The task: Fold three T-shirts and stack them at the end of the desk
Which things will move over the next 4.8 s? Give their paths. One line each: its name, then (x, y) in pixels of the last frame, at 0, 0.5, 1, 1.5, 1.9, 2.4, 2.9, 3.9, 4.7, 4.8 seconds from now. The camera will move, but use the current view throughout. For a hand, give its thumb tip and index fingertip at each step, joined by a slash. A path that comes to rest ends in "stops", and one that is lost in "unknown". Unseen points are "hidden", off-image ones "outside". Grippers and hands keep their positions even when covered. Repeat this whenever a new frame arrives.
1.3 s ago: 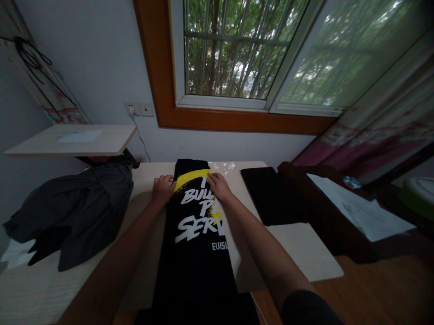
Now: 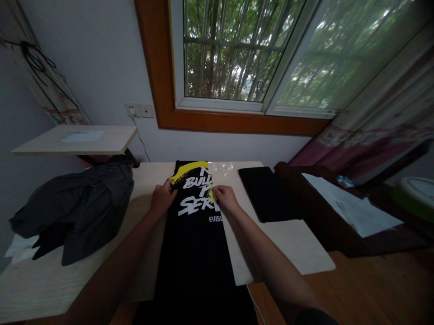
black T-shirt with white and yellow print: (195, 221) (196, 223) (195, 225) (197, 224) (193, 211) (193, 211) (193, 211) (193, 228) stops
left hand: (175, 190)/(174, 181) (175, 218)/(179, 210) (165, 228)/(179, 223) (169, 245)/(181, 244) (169, 209)/(173, 206) (167, 219)/(169, 199) (165, 225)/(170, 200) (165, 240)/(171, 210) (171, 193)/(174, 191) (170, 191)/(173, 188)
right hand: (214, 189)/(211, 191) (221, 212)/(216, 211) (223, 229)/(214, 225) (223, 241)/(218, 243) (221, 205)/(218, 204) (218, 219)/(216, 199) (221, 220)/(215, 200) (221, 232)/(212, 218) (213, 190)/(213, 193) (212, 190)/(212, 192)

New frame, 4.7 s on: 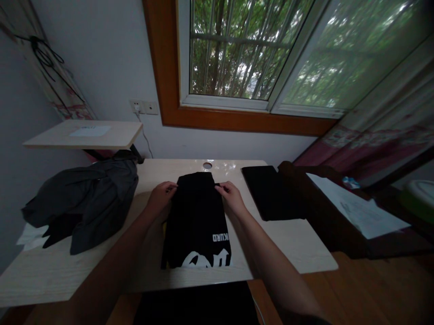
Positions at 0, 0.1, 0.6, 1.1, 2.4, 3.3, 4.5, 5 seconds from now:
black T-shirt with white and yellow print: (197, 222) (197, 222) (196, 222) (196, 222) (196, 222) (196, 222) (197, 239) (198, 240)
left hand: (175, 189)/(178, 187) (174, 187)/(177, 184) (180, 223)/(195, 213) (174, 198)/(174, 192) (176, 198)/(177, 194) (178, 197)/(176, 184) (175, 233)/(180, 204) (171, 216)/(178, 197)
right hand: (217, 187)/(217, 190) (216, 187)/(216, 189) (215, 195)/(215, 187) (217, 195)/(216, 187) (221, 197)/(218, 194) (218, 195)/(218, 187) unknown

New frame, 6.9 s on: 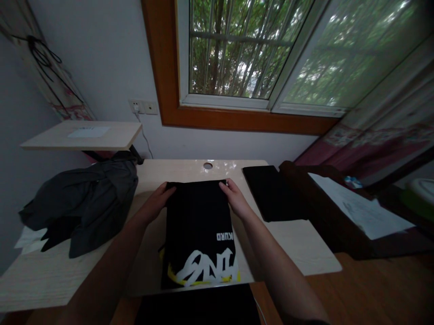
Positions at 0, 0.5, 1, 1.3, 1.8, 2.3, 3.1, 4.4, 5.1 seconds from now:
black T-shirt with white and yellow print: (200, 234) (198, 228) (197, 229) (198, 231) (198, 231) (198, 236) (197, 236) (197, 231) (193, 204)
left hand: (176, 190)/(177, 187) (176, 187)/(173, 179) (174, 198)/(168, 186) (173, 224)/(172, 206) (164, 276)/(178, 245) (161, 281)/(169, 282) (183, 218)/(187, 203) (177, 226)/(175, 204) (183, 206)/(188, 193)
right hand: (220, 185)/(220, 186) (216, 183)/(218, 176) (218, 194)/(221, 183) (224, 218)/(224, 202) (236, 268)/(230, 268) (242, 264)/(235, 267) (204, 211)/(206, 197) (220, 223)/(218, 207) (204, 205)/(200, 192)

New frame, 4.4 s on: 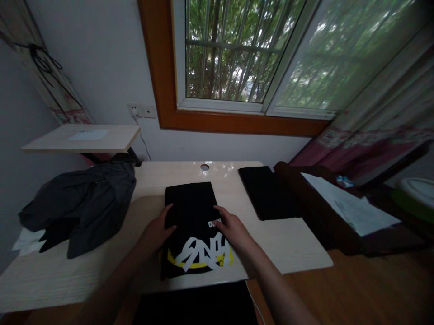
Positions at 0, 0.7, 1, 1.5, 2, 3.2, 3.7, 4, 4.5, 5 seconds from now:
black T-shirt with white and yellow print: (194, 230) (190, 204) (189, 204) (189, 204) (189, 204) (190, 214) (190, 223) (190, 221) (191, 220) (190, 216)
left hand: (174, 226)/(172, 204) (180, 205)/(185, 194) (180, 217)/(182, 203) (159, 231)/(169, 218) (158, 243)/(169, 230) (157, 243)/(168, 235) (164, 208)/(165, 195) (169, 199)/(167, 191) (169, 206)/(165, 190) (167, 199)/(163, 189)
right hand: (216, 222)/(214, 206) (200, 205)/(197, 192) (194, 217)/(195, 203) (210, 228)/(207, 211) (219, 240)/(214, 229) (229, 238)/(225, 239) (222, 202)/(223, 205) unknown

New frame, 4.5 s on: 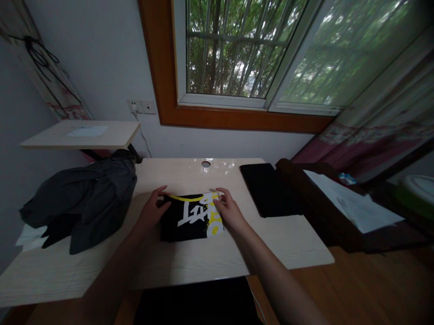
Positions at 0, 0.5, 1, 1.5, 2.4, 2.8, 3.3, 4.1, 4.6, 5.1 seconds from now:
left hand: (170, 203)/(166, 188) (168, 196)/(164, 186) (169, 199)/(166, 188) (177, 203)/(183, 194) (167, 205)/(168, 194) (169, 226)/(175, 212) (168, 232)/(181, 222) (171, 204)/(168, 192) (174, 202)/(176, 192) (182, 233)/(187, 213)
right hand: (215, 202)/(216, 192) (216, 199)/(215, 192) (216, 199)/(215, 193) (216, 200)/(212, 191) (209, 217)/(211, 200) (219, 231)/(214, 217) (219, 232)/(213, 226) (221, 197)/(219, 192) (210, 195)/(208, 186) (207, 220)/(202, 205)

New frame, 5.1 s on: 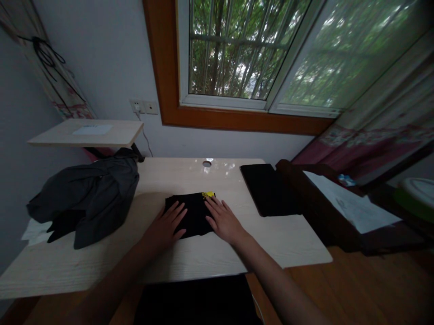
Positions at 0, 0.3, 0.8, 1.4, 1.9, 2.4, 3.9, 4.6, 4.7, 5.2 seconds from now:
black T-shirt with white and yellow print: (193, 215) (193, 215) (193, 215) (193, 213) (189, 224) (191, 220) (192, 219) (191, 216) stops
left hand: (183, 230)/(188, 211) (174, 238)/(183, 220) (165, 234)/(184, 223) (167, 229)/(176, 222) (164, 209)/(165, 204) (177, 195)/(176, 195) (178, 201)/(181, 194) (182, 191)/(177, 189) (182, 190)/(177, 187) (178, 188)/(179, 183)
right hand: (208, 218)/(204, 203) (216, 231)/(210, 217) (223, 229)/(214, 221) (223, 228)/(217, 223) (223, 223)/(222, 224) (221, 209)/(222, 211) (217, 207)/(220, 206) (219, 205)/(219, 199) stops

